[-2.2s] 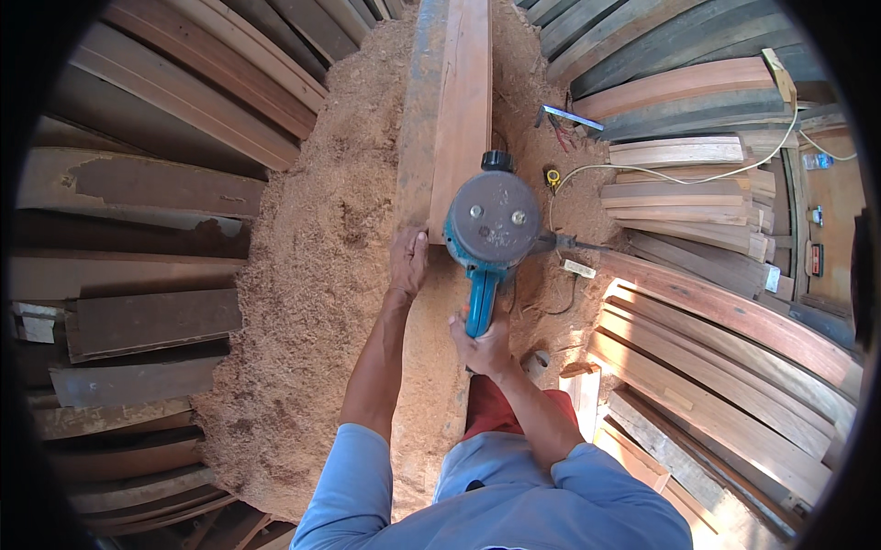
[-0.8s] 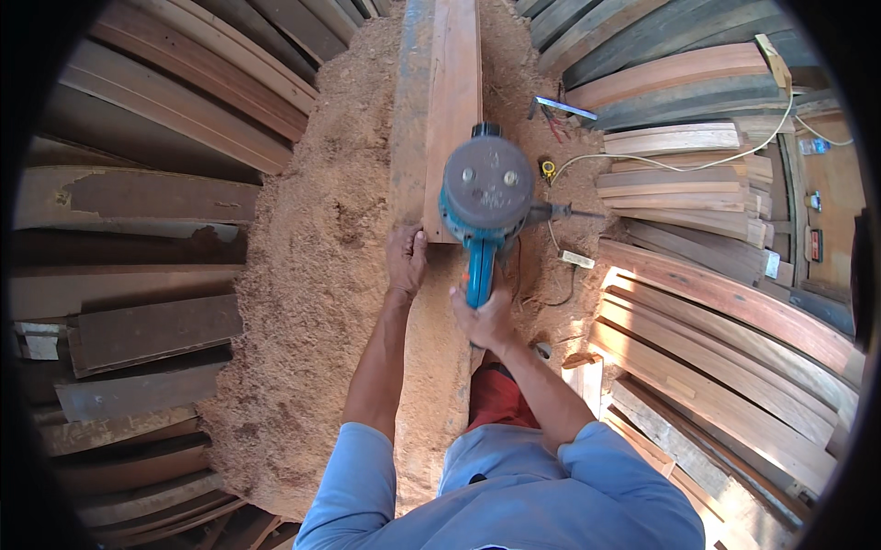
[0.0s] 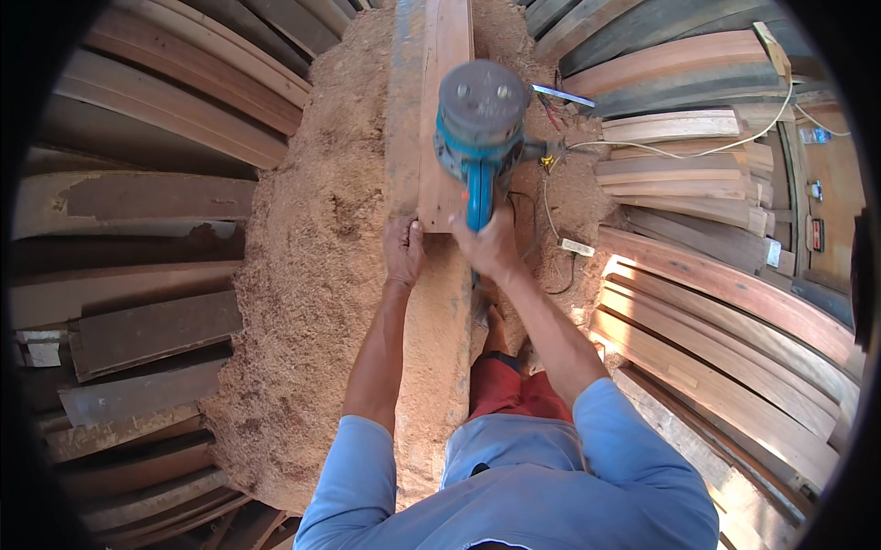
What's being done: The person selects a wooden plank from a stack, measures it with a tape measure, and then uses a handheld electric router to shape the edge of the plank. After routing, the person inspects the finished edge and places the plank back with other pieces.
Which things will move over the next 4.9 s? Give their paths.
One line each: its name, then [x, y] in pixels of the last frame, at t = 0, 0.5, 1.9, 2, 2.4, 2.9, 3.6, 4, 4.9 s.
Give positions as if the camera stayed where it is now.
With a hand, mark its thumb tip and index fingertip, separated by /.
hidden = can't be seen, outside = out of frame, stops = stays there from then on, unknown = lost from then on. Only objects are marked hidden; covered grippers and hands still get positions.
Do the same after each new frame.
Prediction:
teal and grey electric router: [482, 126] [475, 251] [473, 253] [476, 235] [482, 95] [475, 240] [481, 102] [472, 30] outside
long reddish wooden plank: [443, 76] [449, 75] [449, 74] [449, 73] [442, 88] [453, 66] [451, 38] [443, 69] [447, 32]
left hand: [417, 222]/[419, 218] [430, 251]/[438, 224] [429, 252]/[440, 220] [433, 238]/[442, 204] [442, 125]/[440, 111] [434, 241]/[437, 209] [411, 127]/[418, 136] [420, 145]/[416, 155] [430, 155]/[423, 162]
right hand: [456, 215]/[467, 187] [451, 332]/[462, 301] [449, 335]/[460, 305] [452, 318]/[464, 288] [455, 186]/[465, 157] [451, 315]/[461, 294] [452, 184]/[465, 164] [453, 94]/[461, 73] [456, 1]/outside

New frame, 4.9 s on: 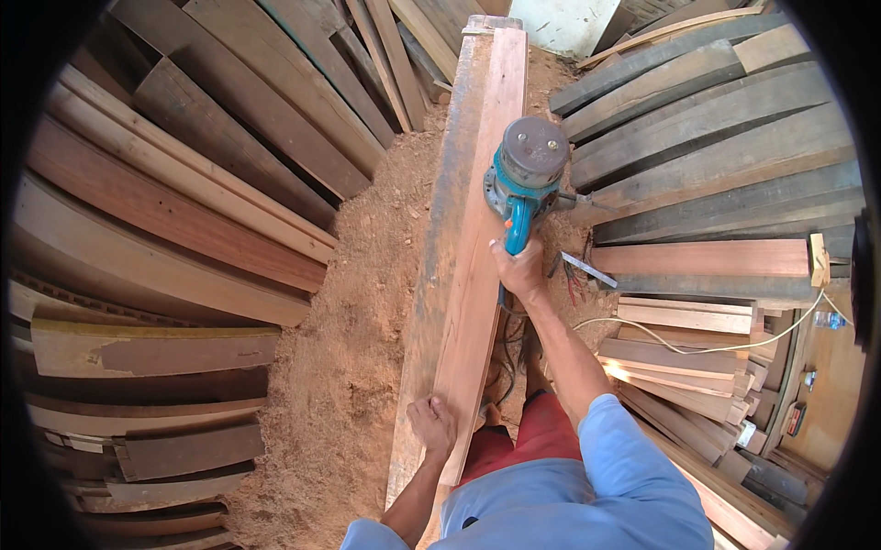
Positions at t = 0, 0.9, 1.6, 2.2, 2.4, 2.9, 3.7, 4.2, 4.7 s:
teal and grey electric router: [527, 176] [533, 75] [535, 23] [577, 124] [567, 173] [546, 208] [553, 236] stops
long reddish wooden plank: [478, 275] [496, 168] [501, 139] [496, 146] [493, 145] [493, 150] [493, 156] [488, 189] [485, 267]
left hand: [437, 400]/[431, 399] [484, 191]/[465, 194] [485, 201]/[464, 203] [482, 201]/[458, 206] [490, 201]/[454, 204] [504, 207]/[455, 187] [501, 203]/[454, 183] [492, 229]/[444, 196] [478, 441]/[424, 411]
right hand: [495, 243]/[507, 223] [509, 113]/[520, 101] [519, 45]/[526, 36] [576, 111]/[577, 115] [568, 159]/[569, 163] [549, 201]/[547, 204] [552, 264]/[551, 267] [536, 286]/[533, 284] [496, 316]/[490, 319]

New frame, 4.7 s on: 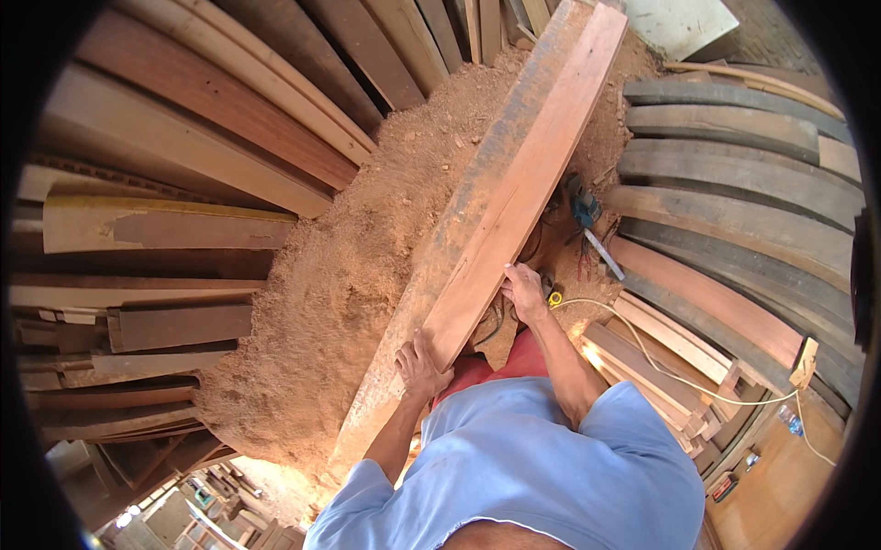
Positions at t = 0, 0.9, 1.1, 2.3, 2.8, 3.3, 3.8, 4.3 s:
long reddish wooden plank: [512, 220] [522, 203] [514, 212] [151, 411] [210, 433] [228, 432] [208, 492] [227, 521]
left hand: [452, 374]/[412, 332] [422, 417]/[383, 375] [401, 406]/[361, 372] [140, 429]/[134, 424] [190, 463]/[190, 456] [206, 478]/[210, 471] [234, 501]/[232, 476] [255, 501]/[254, 481]
right hand: [506, 265]/[500, 266] [521, 214]/[523, 206] [517, 214]/[514, 202] [270, 310]/[269, 263] [341, 325]/[325, 292] [338, 322]/[323, 295] [266, 372]/[262, 339] [243, 429]/[245, 415]

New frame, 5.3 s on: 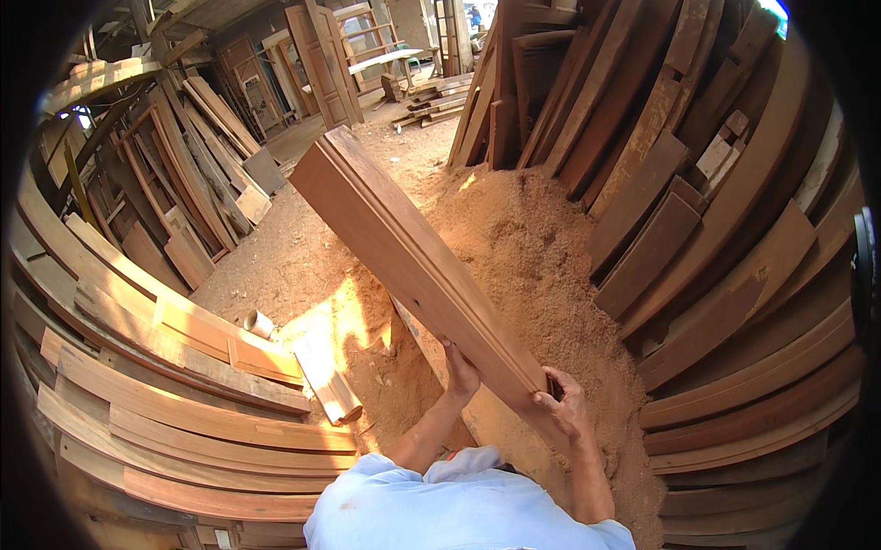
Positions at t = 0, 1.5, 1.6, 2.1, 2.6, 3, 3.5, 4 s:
long reddish wooden plank: [440, 296] [531, 367] [546, 370] [634, 345] [768, 442] [754, 512] [730, 523] [712, 529]
left hand: [444, 340]/[460, 318] [457, 296]/[495, 286] [476, 300]/[528, 300] [647, 314]/[673, 315] [803, 386]/[798, 414] [677, 442]/[689, 416] [592, 498]/[624, 468] [591, 490]/[592, 488]
right hand: [534, 396]/[545, 373] [566, 456]/[598, 439] [565, 445]/[605, 420] [613, 422]/[651, 406] [770, 465]/[804, 429] [752, 547]/[777, 520] unknown

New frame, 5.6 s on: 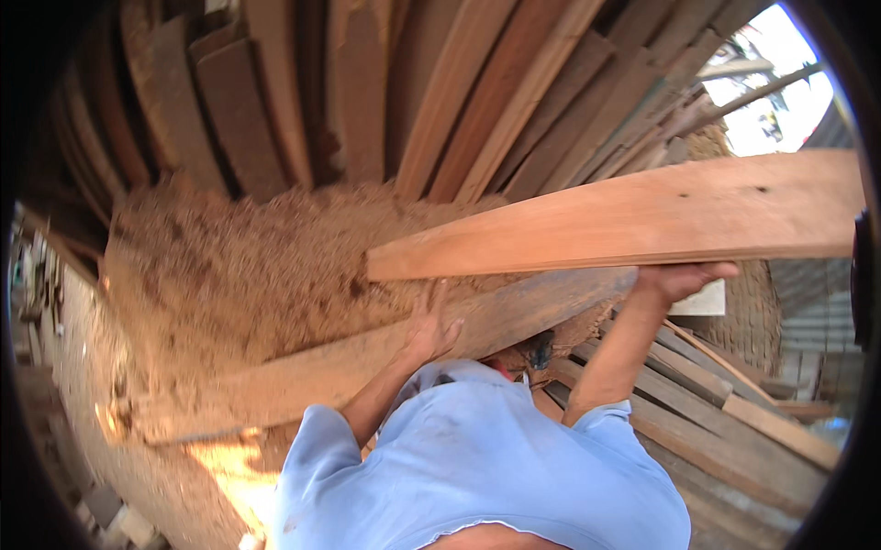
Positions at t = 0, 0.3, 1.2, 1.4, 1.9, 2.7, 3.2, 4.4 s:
long reddish wooden plank: [613, 220] [564, 223] [594, 211] [610, 191] [665, 163] [666, 128] [661, 137] [460, 88]
left hand: [458, 323]/[439, 284] [430, 306]/[439, 310] [441, 279]/[409, 238] [450, 277]/[423, 228] [445, 280]/[428, 219] [499, 253]/[487, 162] [500, 252]/[487, 165] [386, 325]/[368, 308]
right hand: [729, 273]/[712, 214] [730, 251]/[716, 197] [719, 264]/[702, 197] [708, 249]/[695, 180] [700, 241]/[678, 161] [679, 197]/[680, 170] [667, 197]/[692, 177] [491, 186]/[493, 53]

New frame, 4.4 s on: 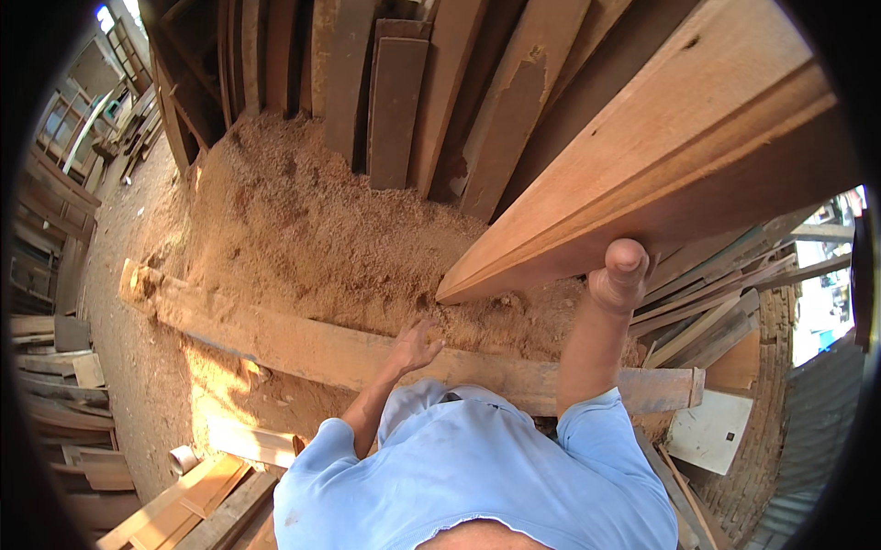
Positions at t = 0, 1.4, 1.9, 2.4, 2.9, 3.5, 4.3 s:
long reddish wooden plank: [619, 186] [622, 208] [644, 223] [655, 329] [684, 167] [482, 31] [463, 34]
left hand: [441, 344]/[433, 322] [517, 202]/[531, 222] [546, 211]/[560, 219] [590, 283]/[575, 291] [580, 157]/[581, 147] [494, 80]/[431, 30] [522, 61]/[453, 22]
right hand: [617, 261]/[647, 167] [644, 284]/[670, 203] [685, 284]/[728, 235] [691, 364]/[724, 343] [806, 225]/[796, 130] [533, 121]/[523, 87] [535, 145]/[528, 139]

